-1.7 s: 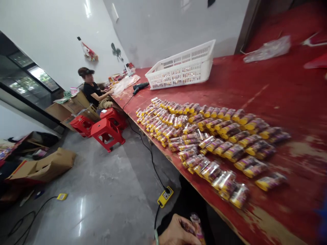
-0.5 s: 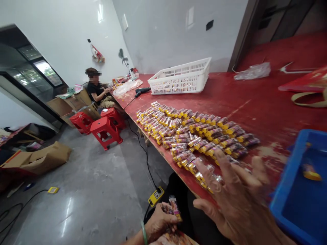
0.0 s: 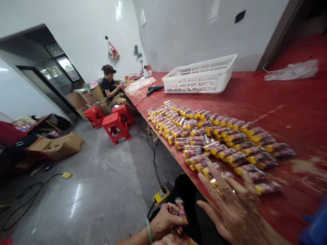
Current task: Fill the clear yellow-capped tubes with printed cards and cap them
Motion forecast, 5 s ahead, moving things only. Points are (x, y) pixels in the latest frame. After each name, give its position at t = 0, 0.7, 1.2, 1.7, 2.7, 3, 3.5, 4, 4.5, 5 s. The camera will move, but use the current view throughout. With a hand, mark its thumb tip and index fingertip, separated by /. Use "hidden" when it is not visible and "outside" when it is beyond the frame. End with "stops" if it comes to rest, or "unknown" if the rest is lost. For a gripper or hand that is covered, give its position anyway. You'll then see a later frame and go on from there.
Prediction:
stack of printed cards: (173, 210) (190, 199) (203, 186) (196, 192) (222, 187) (231, 197) (221, 193) (212, 185) (211, 186) (216, 193)
clear yellow-capped tube: (181, 210) (203, 195) (246, 182) (291, 153) (296, 157) stops
clear yellow-capped tube: hidden hidden hidden hidden outside (262, 236) (253, 227) (256, 222) (261, 237) outside
left hand: (188, 221)/(184, 224) (211, 218)/(207, 214) (223, 196)/(222, 196) (203, 191)/(207, 195) (241, 195)/(232, 187) (252, 210)/(243, 194) (238, 207)/(231, 194) (230, 196)/(222, 184) (230, 195)/(222, 189) (234, 199)/(228, 195)
right hand: (203, 196)/(200, 177) (203, 201)/(204, 192) (246, 172)/(247, 175) (288, 144)/(299, 149) outside (261, 218)/(257, 226) (252, 215)/(247, 220) (261, 224)/(254, 220) (266, 243)/(261, 232) outside/(278, 243)

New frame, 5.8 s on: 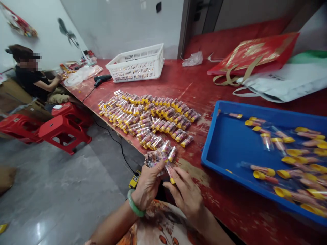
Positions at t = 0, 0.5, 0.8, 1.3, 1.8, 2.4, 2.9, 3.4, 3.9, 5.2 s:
stack of printed cards: (155, 160) (157, 165) (159, 167) (157, 164) (156, 164) (155, 163) (162, 168) (150, 164) (152, 160) (160, 165)
clear yellow-capped tube: (170, 172) (170, 168) (172, 168) (169, 165) (169, 163) (167, 168) (174, 174) (199, 118) stops
clear yellow-capped tube: (234, 115) (234, 115) (234, 115) (234, 115) (234, 115) (234, 115) (234, 115) (234, 115) hidden (181, 159)
left hand: (164, 160)/(165, 156) (171, 170)/(168, 160) (173, 173)/(169, 166) (170, 168)/(167, 162) (168, 167)/(167, 163) (168, 168)/(169, 164) (172, 172)/(173, 173) (157, 162)/(160, 167) (158, 159)/(159, 162) (169, 168)/(167, 160)
right hand: (173, 183)/(167, 174) (181, 179)/(175, 172) (180, 180)/(174, 174) (175, 176)/(170, 170) (175, 177)/(170, 167) (182, 182)/(176, 172) (174, 159)/(173, 154) (194, 109)/(199, 108) unknown

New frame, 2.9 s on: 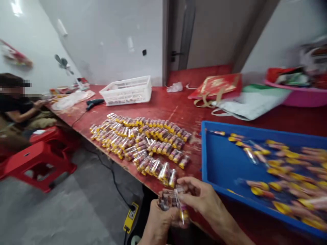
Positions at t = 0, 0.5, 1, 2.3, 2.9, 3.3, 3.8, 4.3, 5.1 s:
stack of printed cards: (168, 200) (154, 195) (156, 190) (166, 197) (160, 201) (154, 191) (155, 193) (152, 191) (163, 200)
clear yellow-capped tube: (182, 206) (193, 138) stops
clear yellow-capped tube: (218, 133) (218, 133) hidden (185, 185) (181, 188) (186, 213) (181, 213) (171, 206) (175, 200)
left hand: (180, 204)/(181, 204) (161, 192)/(165, 198) (163, 188)/(163, 191) (178, 200)/(173, 189) (171, 205)/(166, 192) (160, 186)/(157, 181) (165, 192)/(162, 185) (164, 193)/(161, 183) (180, 210)/(173, 198)
right hand: (181, 188)/(178, 181) (187, 130)/(191, 130) unknown

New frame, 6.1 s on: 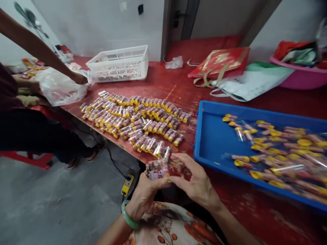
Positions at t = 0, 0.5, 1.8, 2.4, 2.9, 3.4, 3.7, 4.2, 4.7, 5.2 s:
stack of printed cards: (154, 170) (147, 168) (147, 165) (157, 165) (170, 164) (170, 160) (164, 165) (156, 170) (149, 166) (152, 166)
clear yellow-capped tube: (166, 169) (157, 166) hidden hidden hidden hidden hidden hidden hidden hidden
clear yellow-capped tube: hidden hidden hidden hidden hidden (225, 152) (177, 163) (168, 159) (174, 162) (187, 172)
left hand: (169, 180)/(166, 167) (161, 177)/(158, 166) (151, 162)/(157, 162) (166, 165)/(168, 165) (180, 165)/(179, 167) (182, 165)/(177, 162) (180, 170)/(175, 163) (166, 172)/(165, 165) (160, 166)/(155, 158) (160, 163)/(156, 159)
right hand: (169, 174)/(170, 157) (163, 182)/(156, 173) (162, 123)/(167, 129) (237, 131)/(236, 131) (239, 134)/(240, 131) (226, 152)/(222, 153) (177, 163)/(179, 159) (165, 166)/(168, 161) (173, 166)/(171, 160) (188, 174)/(184, 157)

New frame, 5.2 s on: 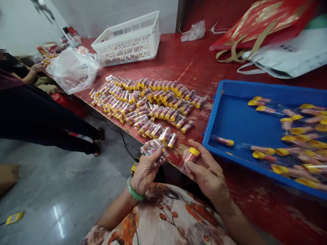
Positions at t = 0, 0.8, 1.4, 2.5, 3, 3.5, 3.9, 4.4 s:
stack of printed cards: (154, 150) (153, 155) (151, 155) (157, 161) (156, 162) (160, 157) (163, 160) (164, 161)
clear yellow-capped tube: (190, 159) (180, 169) (175, 169) (174, 170) (170, 162) (172, 158) (177, 162) (176, 164)
left hand: (162, 149)/(158, 145) (164, 152)/(161, 149) (161, 153)/(160, 148) (170, 164)/(169, 153) (174, 169)/(170, 158) (173, 161)/(173, 156) (178, 167)/(175, 157) (178, 169)/(175, 158)
right hand: (189, 161)/(189, 143) (178, 175)/(188, 172) (174, 175)/(181, 173) unknown

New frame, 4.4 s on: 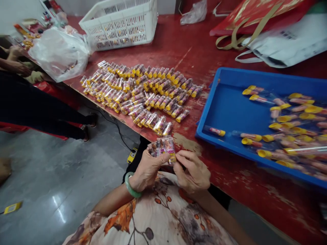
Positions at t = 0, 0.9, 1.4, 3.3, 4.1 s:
stack of printed cards: (158, 148) (133, 131) (136, 126) (161, 139) (154, 141)
clear yellow-capped tube: (170, 150) (153, 114) (144, 124) hidden hidden
left hand: (172, 154)/(169, 145) (141, 125)/(146, 128) (135, 119)/(141, 119) (175, 142)/(171, 138) (164, 137)/(161, 136)
right hand: (175, 162)/(173, 157) (152, 105)/(157, 104) (142, 113)/(144, 112) unknown

